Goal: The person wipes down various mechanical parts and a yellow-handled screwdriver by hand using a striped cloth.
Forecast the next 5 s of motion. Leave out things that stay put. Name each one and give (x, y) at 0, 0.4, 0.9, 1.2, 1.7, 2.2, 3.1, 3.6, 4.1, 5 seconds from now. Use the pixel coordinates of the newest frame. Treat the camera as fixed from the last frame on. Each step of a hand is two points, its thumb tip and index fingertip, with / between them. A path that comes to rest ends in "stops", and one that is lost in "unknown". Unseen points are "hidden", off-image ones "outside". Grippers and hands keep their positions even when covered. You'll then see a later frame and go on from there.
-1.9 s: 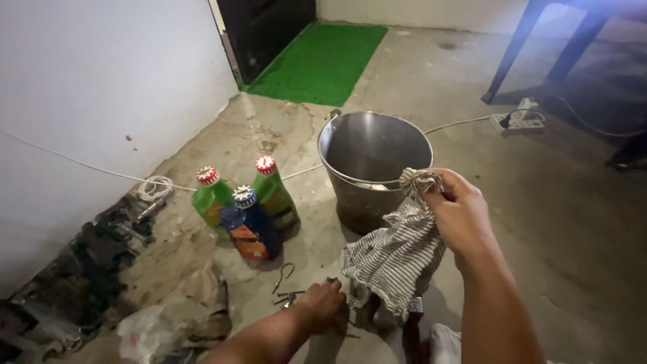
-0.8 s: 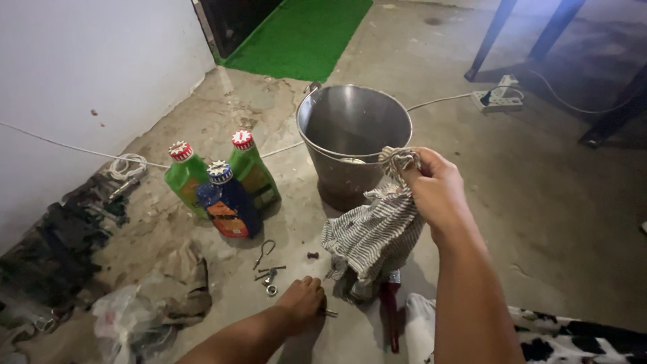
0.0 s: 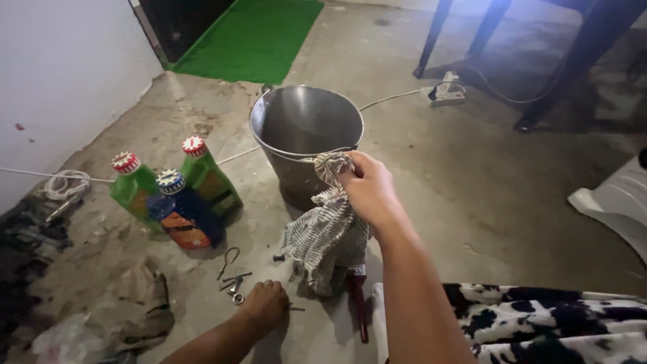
striped cloth: (327, 227) (326, 229) (327, 230) (322, 230) (269, 224) (261, 230) (219, 251) (264, 237) (214, 258) (241, 231)
yellow-handled screwdriver with small thin tools: (291, 307) (282, 290) (284, 292) (265, 265) (225, 208) (218, 228) (240, 233) (252, 235) (242, 220) (221, 188)
left hand: (282, 308)/(278, 303) (271, 295)/(270, 290) (272, 291)/(271, 288) (275, 283)/(272, 276) (226, 211)/(227, 233) (206, 194)/(222, 188) (207, 184)/(245, 184) (247, 215)/(257, 203) (209, 190)/(228, 185) (206, 188)/(236, 182)
right hand: (338, 172)/(334, 165) (338, 171)/(334, 164) (338, 172)/(333, 169) (332, 175)/(329, 171) (261, 179)/(251, 176) (216, 195)/(216, 191) (210, 191)/(216, 174) (274, 185)/(279, 177) (209, 202)/(214, 187) (236, 187)/(243, 170)

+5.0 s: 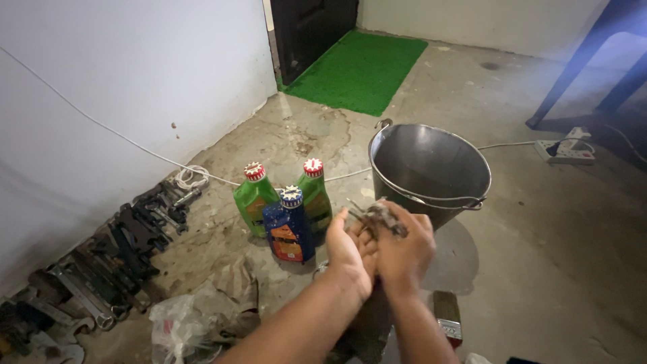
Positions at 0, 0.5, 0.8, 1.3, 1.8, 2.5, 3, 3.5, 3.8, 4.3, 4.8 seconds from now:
striped cloth: (376, 263) (363, 265) (383, 288) (379, 290) (379, 286) (370, 292) (403, 295) (367, 292) (381, 296) (366, 281) (354, 284)
yellow-handled screwdriver with small thin tools: (359, 214) (353, 201) (359, 212) (367, 227) (334, 216) (377, 236) (396, 240) (372, 225) (359, 216) (339, 203) (328, 201)
left hand: (342, 210)/(370, 211) (341, 192)/(377, 195) (382, 208)/(397, 203) (373, 228)/(380, 229) (333, 217)/(339, 237) (369, 234)/(377, 235) (385, 247)/(382, 251) (372, 237)/(374, 235) (384, 238)/(374, 233) (351, 193)/(371, 201) (344, 198)/(356, 202)
right hand: (379, 218)/(388, 203) (368, 212)/(379, 197) (397, 214)/(404, 201) (402, 218)/(389, 222) (410, 217)/(396, 219) (382, 227)/(378, 223) (443, 221)/(432, 229) (389, 230)/(392, 210) (408, 214)/(403, 221) (387, 208)/(369, 211) (358, 214)/(362, 213)

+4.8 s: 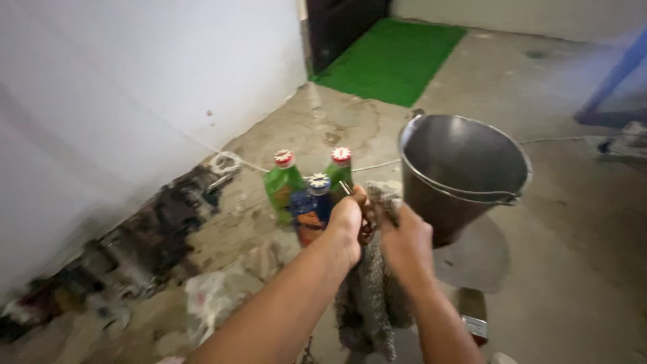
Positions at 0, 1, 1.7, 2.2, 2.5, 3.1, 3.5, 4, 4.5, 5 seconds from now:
striped cloth: (374, 278) (271, 279) (244, 273) (152, 262) (170, 266) (177, 272) (189, 272) (201, 267) (245, 266) (242, 287)
yellow-handled screwdriver with small thin tools: (351, 195) (62, 263) (2, 334) (8, 348) (2, 348) (38, 337) (37, 330) (41, 333) stops
left hand: (367, 193)/(379, 197) (60, 230)/(72, 244) outside outside/(7, 334) outside/(14, 335) outside/(20, 330) outside/(19, 339) outside/(29, 338) (29, 324)/(40, 331) (115, 277)/(114, 271)
right hand: (380, 208)/(385, 208) (255, 227)/(260, 229) (241, 252)/(243, 241) (147, 242)/(153, 214) (164, 251)/(177, 227) (173, 260)/(181, 242) (186, 260)/(198, 242) (199, 249)/(208, 230) (252, 243)/(253, 228) (246, 265)/(246, 253)

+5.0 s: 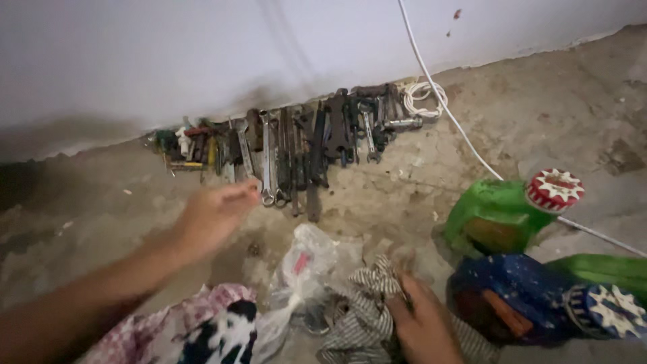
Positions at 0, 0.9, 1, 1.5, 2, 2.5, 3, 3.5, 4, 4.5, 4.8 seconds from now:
right hand: (389, 295)/(396, 272) outside unknown

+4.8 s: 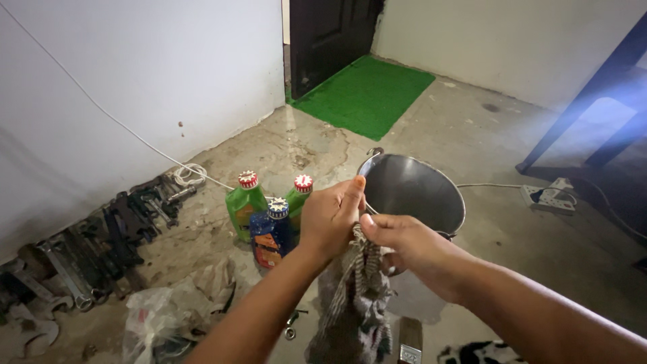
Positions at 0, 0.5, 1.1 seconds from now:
striped cloth: (354, 298) (377, 295) (385, 271)
left hand: (359, 179)/(360, 205) (378, 195)/(378, 208) (386, 191)/(393, 182)
right hand: (364, 219)/(350, 237) (389, 202)/(390, 200) (420, 176)/(399, 184)

